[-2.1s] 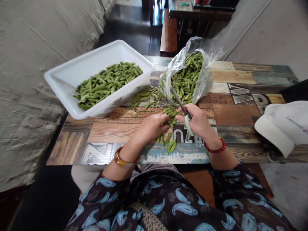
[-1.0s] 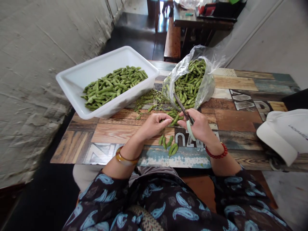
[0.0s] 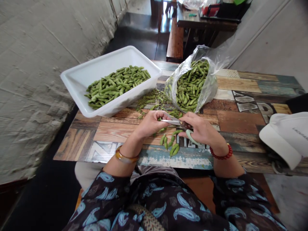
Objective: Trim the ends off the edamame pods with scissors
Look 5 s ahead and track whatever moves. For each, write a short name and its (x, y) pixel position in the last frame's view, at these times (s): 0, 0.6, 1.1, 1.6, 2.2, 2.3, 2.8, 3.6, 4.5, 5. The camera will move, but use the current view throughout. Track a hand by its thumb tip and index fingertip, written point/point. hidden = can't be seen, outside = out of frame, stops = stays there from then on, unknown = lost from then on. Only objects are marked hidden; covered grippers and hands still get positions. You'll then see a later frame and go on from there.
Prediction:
scissors with pale green handle: (181, 124) (183, 122) (182, 119) (180, 120) (189, 115) (188, 114) (188, 114) (180, 120) stops
left hand: (170, 124)/(169, 124) (173, 119)/(166, 119) (166, 112)/(161, 111) (171, 116)/(166, 116) (179, 126)/(179, 129) (180, 131)/(180, 130) (174, 118)/(169, 120) (175, 116)/(171, 119) (170, 112)/(164, 114) (171, 113)/(165, 114)
right hand: (179, 134)/(178, 124) (179, 129)/(181, 126) (177, 129)/(179, 121) (175, 131)/(180, 127) (181, 119)/(184, 117) (180, 119)/(183, 118) (181, 120)/(183, 117) (175, 130)/(178, 123) (175, 128)/(177, 122) (175, 128)/(180, 125)

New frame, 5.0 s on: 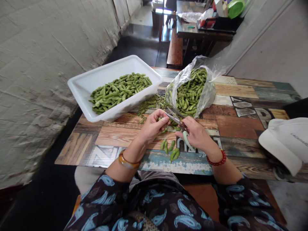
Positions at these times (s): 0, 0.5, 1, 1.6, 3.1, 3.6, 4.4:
scissors with pale green handle: (180, 124) (184, 121) (186, 121) (187, 123) (184, 123) (182, 124) (176, 131)
handful of green edamame pods: (160, 119) (158, 123) (106, 74) hidden hidden hidden hidden
handful of green edamame pods: hidden hidden hidden hidden hidden (167, 125) (158, 129)
left hand: (172, 118)/(166, 119) (167, 113)/(163, 118) (120, 73)/(115, 71) (122, 131)/(122, 132) (162, 133)/(164, 134) (172, 127)/(168, 125) (170, 130)/(169, 130)
right hand: (176, 133)/(181, 130) (177, 129)/(182, 128) (180, 128)/(183, 126) (181, 130)/(182, 127) (179, 129)/(181, 125) (177, 134)/(179, 126) (172, 142)/(178, 139)

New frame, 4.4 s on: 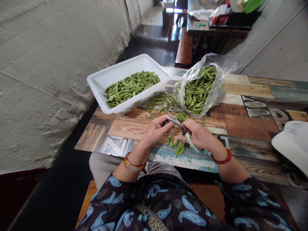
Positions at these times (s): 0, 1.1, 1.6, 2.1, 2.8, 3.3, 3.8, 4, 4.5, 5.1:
handful of green edamame pods: (165, 123) (162, 130) (160, 131) (160, 129) (162, 130) (166, 130) (163, 130) stops
left hand: (176, 124)/(175, 124) (169, 131)/(164, 129) (168, 131)/(164, 130) (168, 131)/(164, 129) (165, 132)/(166, 121) (169, 129)/(168, 126) (169, 130)/(168, 129) (170, 130)/(170, 131) (171, 130)/(168, 132) (168, 131)/(163, 128)

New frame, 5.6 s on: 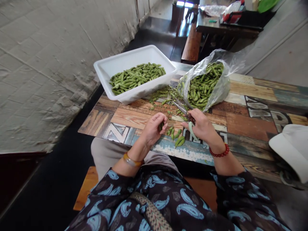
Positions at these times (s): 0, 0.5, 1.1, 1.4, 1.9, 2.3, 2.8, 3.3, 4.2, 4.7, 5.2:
scissors with pale green handle: (187, 115) (186, 116) (182, 121) (181, 121) (181, 122) (181, 123) (182, 120) (179, 123) (179, 123) (187, 116) (186, 116)
handful of green edamame pods: (161, 126) (161, 123) (161, 119) (160, 119) (162, 121) (161, 121) (161, 118) (161, 120) (162, 119) hidden hidden
left hand: (166, 116)/(166, 121) (169, 133)/(169, 132) (171, 119)/(167, 119) (170, 118)/(167, 118) (173, 121)/(172, 120) (173, 121)/(168, 124) (168, 118)/(165, 116) (171, 121)/(168, 119) (169, 120)/(167, 122) (172, 127)/(174, 127) (171, 134)/(170, 133)
right hand: (182, 123)/(186, 119) (183, 123)/(185, 119) (180, 129)/(181, 123) (179, 129)/(181, 123) (177, 132)/(179, 125) (178, 132)/(182, 129) (179, 129)/(181, 123) (177, 133)/(179, 126) (178, 131)/(182, 129) (183, 123)/(186, 122) (183, 123)/(186, 121)

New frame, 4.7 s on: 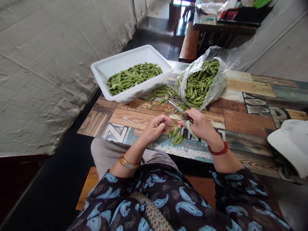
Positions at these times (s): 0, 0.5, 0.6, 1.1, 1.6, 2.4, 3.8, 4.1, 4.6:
scissors with pale green handle: (184, 114) (184, 115) (184, 114) (180, 119) (179, 122) (180, 120) (177, 121) (177, 121) (186, 113)
handful of green edamame pods: hidden hidden hidden (159, 119) (159, 121) (159, 120) (159, 125) (159, 126) (158, 124)
left hand: (169, 125)/(171, 125) (169, 132)/(168, 132) (169, 128)/(166, 127) (169, 119)/(165, 118) (170, 121)/(168, 119) (169, 120)/(167, 119) (166, 119)/(162, 118) (167, 119)/(162, 119) (164, 115)/(159, 119)
right hand: (180, 122)/(183, 120) (181, 121)/(183, 119) (180, 122)/(183, 119) (178, 128)/(178, 122) (176, 131)/(177, 124) (178, 126)/(183, 126) (175, 129)/(176, 124) (174, 130)/(176, 125) (180, 120)/(184, 119)

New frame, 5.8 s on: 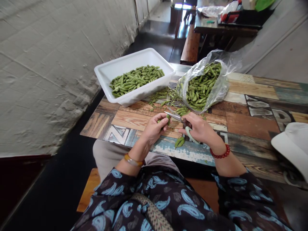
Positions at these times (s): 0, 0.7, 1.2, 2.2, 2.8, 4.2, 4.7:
scissors with pale green handle: (182, 120) (181, 123) (183, 120) (185, 117) (188, 117) (182, 121) (182, 122)
green edamame pod: (180, 143) (180, 143) (180, 143) (180, 143) (182, 140) (167, 119) (166, 120)
left hand: (171, 120)/(169, 119) (173, 121)/(171, 122) (167, 118)/(163, 116) (162, 116)/(161, 117) (180, 143)/(179, 141) (170, 119)/(169, 121) (171, 122)/(172, 122)
right hand: (180, 129)/(181, 123) (180, 130)/(183, 129) (180, 128)/(182, 123) (181, 124)/(185, 124) (183, 123)/(185, 120) (180, 129)/(181, 124) (180, 132)/(182, 125)

